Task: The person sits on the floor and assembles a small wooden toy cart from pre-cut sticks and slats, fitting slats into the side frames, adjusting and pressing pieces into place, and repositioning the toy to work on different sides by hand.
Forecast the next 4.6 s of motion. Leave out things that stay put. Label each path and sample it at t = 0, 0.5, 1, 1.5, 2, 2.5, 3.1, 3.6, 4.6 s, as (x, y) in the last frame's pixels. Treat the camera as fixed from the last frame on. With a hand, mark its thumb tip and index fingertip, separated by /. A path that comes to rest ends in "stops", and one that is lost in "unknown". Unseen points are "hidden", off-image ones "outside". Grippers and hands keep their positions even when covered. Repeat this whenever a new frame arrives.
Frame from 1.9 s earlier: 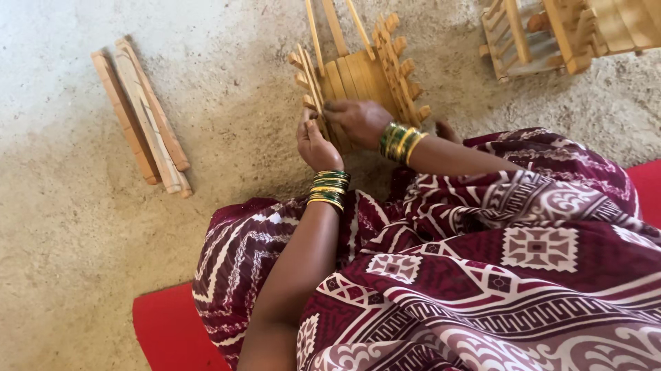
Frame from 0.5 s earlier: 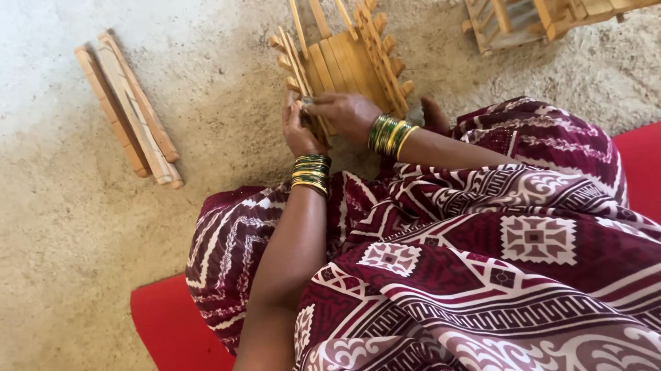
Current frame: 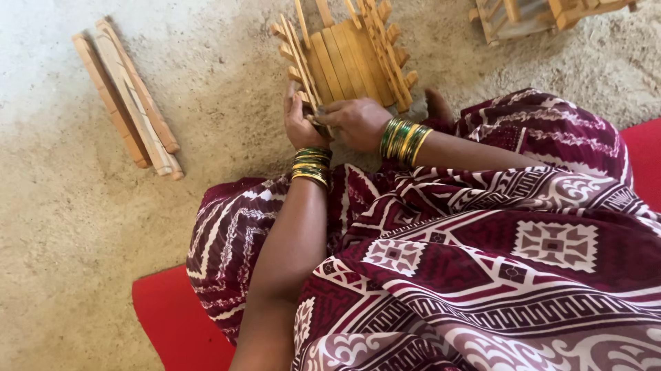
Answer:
wooden toy cart: (344, 59) (344, 58) (345, 58) (344, 56) (342, 57) (342, 63) (329, 62) (319, 60) (332, 53)
small piece of sandpaper: (320, 116) (324, 104) (329, 128) (348, 100) (344, 91) (357, 111) (360, 79) (327, 29) hidden
right hand: (336, 122)/(316, 114) (335, 115)/(327, 110) (341, 131)/(330, 118) (359, 116)/(362, 112) (352, 118)/(338, 100) (360, 128)/(354, 101) (355, 95)/(353, 72) (317, 41)/(322, 32) (371, 73)/(378, 74)

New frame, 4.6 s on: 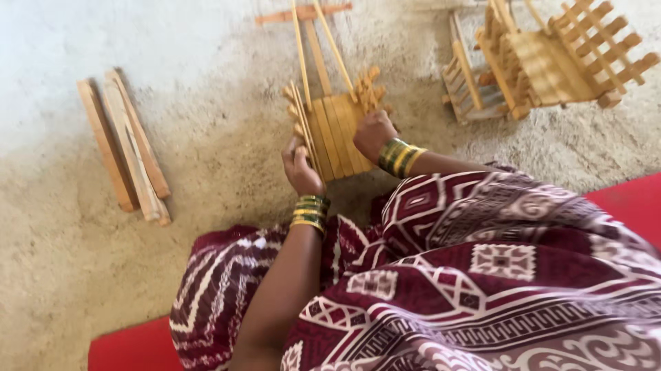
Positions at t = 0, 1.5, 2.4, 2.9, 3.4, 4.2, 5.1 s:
small piece of sandpaper: hidden (382, 79) (396, 108) (386, 102) (393, 112) (391, 120) (391, 145)
right hand: (367, 140)/(373, 141) (376, 76)/(375, 85) (388, 107)/(389, 109) (391, 100)/(379, 100) (396, 103)/(388, 110) (396, 117)/(392, 117) (398, 137)/(395, 142)

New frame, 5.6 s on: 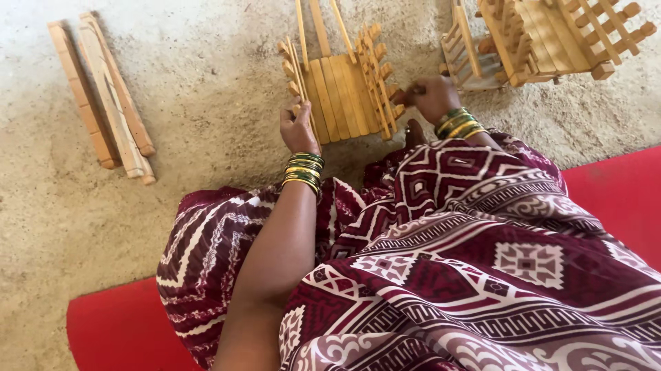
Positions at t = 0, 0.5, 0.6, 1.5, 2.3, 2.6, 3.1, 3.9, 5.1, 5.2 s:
wooden toy cart: (338, 86) (342, 85) (344, 84) (351, 82) (364, 89) (365, 92) (354, 63) (349, 69) (352, 73) (353, 74)
small piece of sandpaper: (399, 97) (400, 98) hidden hidden hidden hidden (450, 83) (429, 91) (413, 108) (419, 105)
left hand: (303, 98)/(300, 94) (303, 98)/(302, 92) (304, 96)/(302, 90) (309, 94)/(318, 100) (318, 109)/(348, 113) (320, 108)/(346, 111) (307, 88)/(340, 90) (295, 99)/(334, 95) (305, 101)/(340, 98) (305, 99)/(342, 97)
right hand: (407, 96)/(408, 98) (400, 111)/(387, 101) (395, 120)/(400, 118) (419, 107)/(411, 109) (441, 104)/(435, 97) (453, 101)/(446, 95) (455, 87)/(450, 89) (427, 95)/(418, 90) (408, 115)/(405, 109) (419, 106)/(412, 104)

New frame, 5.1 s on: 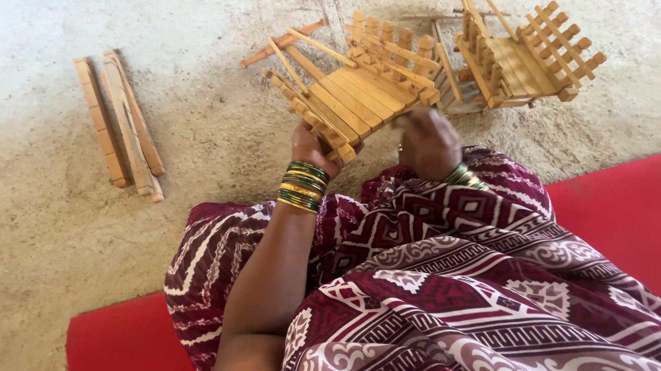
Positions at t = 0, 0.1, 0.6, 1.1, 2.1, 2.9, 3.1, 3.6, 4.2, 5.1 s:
wooden toy cart: (349, 93) (350, 93) (350, 93) (354, 95) (351, 110) (346, 76) (358, 69) (368, 65) (363, 69) (353, 65)
small piece of sandpaper: (403, 120) (408, 116) (399, 122) (369, 138) (404, 129) (373, 67) (377, 58) (372, 31) (360, 38) (357, 103)
left hand: (309, 116)/(339, 114) (309, 115)/(341, 114) (309, 115)/(339, 113) (313, 114)/(341, 110) (321, 122)/(332, 129) (322, 113)/(331, 130) (330, 112)/(338, 119) (332, 113)/(339, 106) (335, 117)/(339, 106) (317, 111)/(327, 113)
right hand: (399, 126)/(396, 121) (408, 118)/(402, 115) (399, 123)/(390, 126) (379, 137)/(375, 135) (403, 132)/(409, 131) (373, 80)/(371, 70) (377, 72)/(376, 65) (379, 61)/(370, 36) (371, 52)/(365, 38) (368, 116)/(356, 94)

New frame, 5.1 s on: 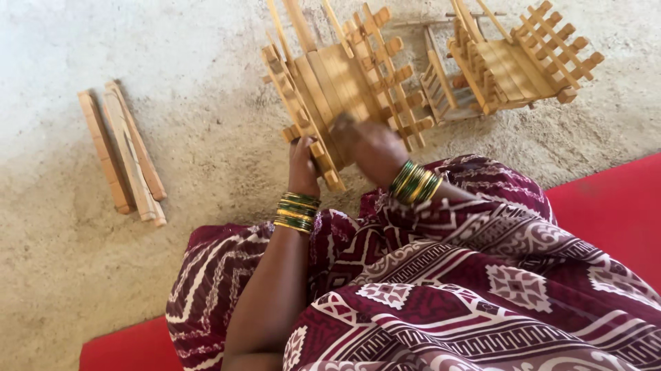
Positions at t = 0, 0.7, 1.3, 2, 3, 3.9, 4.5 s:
wooden toy cart: (337, 88) (338, 86) (339, 135) (373, 144) (333, 127) (335, 112) (341, 106)
small piece of sandpaper: (342, 126) (348, 136) (375, 127) (394, 144) (367, 82) (380, 58) outside
left hand: (304, 135)/(315, 136) (307, 134)/(311, 127) (311, 139)/(321, 142) (339, 152)/(333, 142) (296, 110)/(302, 116) (310, 119)/(299, 93) (316, 117)/(307, 87)
right hand: (355, 137)/(340, 117) (361, 148)/(346, 140) (378, 130)/(372, 131) (391, 140)/(388, 140) (364, 80)/(361, 78) (384, 61)/(382, 62) (374, 10)/(373, 11)

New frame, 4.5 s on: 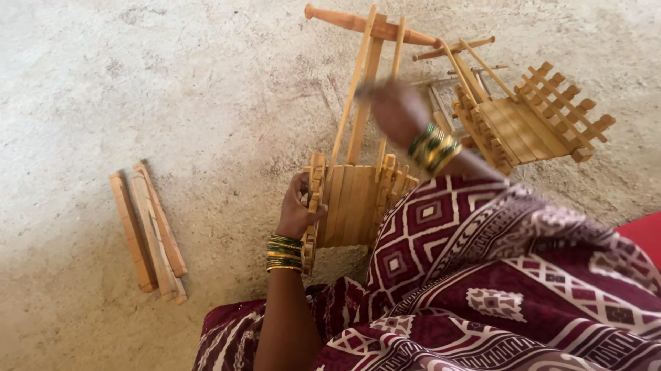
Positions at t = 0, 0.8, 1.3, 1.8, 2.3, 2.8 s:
small piece of sandpaper: (365, 92) (343, 153) (394, 47) (410, 20) (361, 78) (323, 158)
right hand: (375, 104)/(374, 103) (352, 153)/(342, 149) (400, 57)/(390, 56) (413, 40)/(398, 30) (369, 83)/(365, 84) (331, 161)/(317, 151)

